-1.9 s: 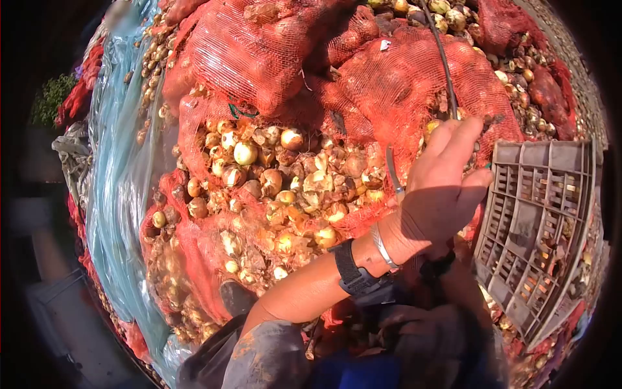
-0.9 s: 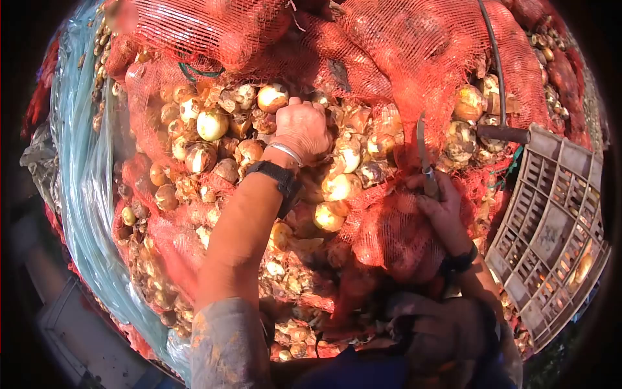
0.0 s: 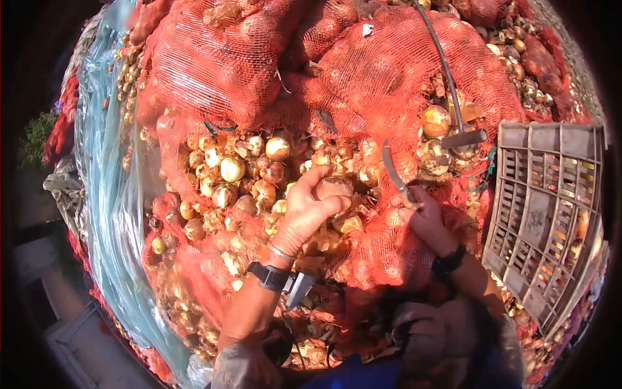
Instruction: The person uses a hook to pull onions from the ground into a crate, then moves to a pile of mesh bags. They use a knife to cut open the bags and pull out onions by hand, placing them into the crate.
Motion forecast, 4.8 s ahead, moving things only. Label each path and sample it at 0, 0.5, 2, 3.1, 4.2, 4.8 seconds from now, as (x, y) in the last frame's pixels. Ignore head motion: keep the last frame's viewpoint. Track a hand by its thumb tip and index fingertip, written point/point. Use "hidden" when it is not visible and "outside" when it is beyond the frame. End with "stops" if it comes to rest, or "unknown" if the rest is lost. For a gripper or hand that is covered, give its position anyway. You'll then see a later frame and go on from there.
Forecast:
brown onion: (333, 190) (547, 172) hidden hidden hidden hidden
left hand: (348, 204)/(331, 170) (456, 180)/(451, 145) (275, 192)/(266, 181) (535, 211)/(539, 146) (275, 174)/(276, 170) (275, 177)/(273, 175)

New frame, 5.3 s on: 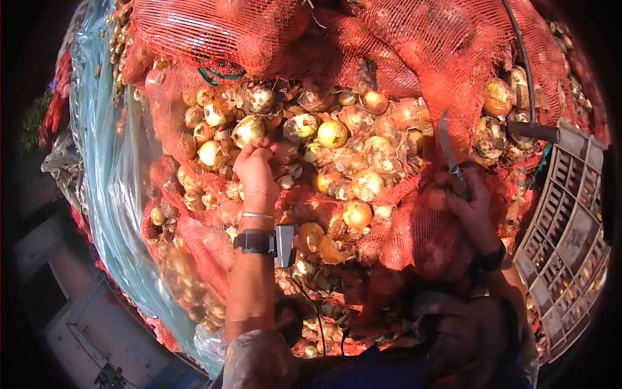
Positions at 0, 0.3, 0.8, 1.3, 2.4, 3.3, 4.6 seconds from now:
curved knife: (452, 162) (451, 160) (451, 161) (450, 159) (440, 158) (457, 156) hidden
dull brown onion: (284, 153) (281, 158) (277, 167) stops
left hand: (275, 149)/(273, 139) (294, 148)/(288, 131) (323, 159)/(321, 166) (322, 156)/(315, 160) unknown
right hand: (449, 196)/(448, 177) (449, 197)/(449, 177) (449, 196)/(447, 176) (449, 196)/(449, 176) (442, 196)/(443, 186) (453, 191)/(453, 175) (445, 184)/(447, 171)

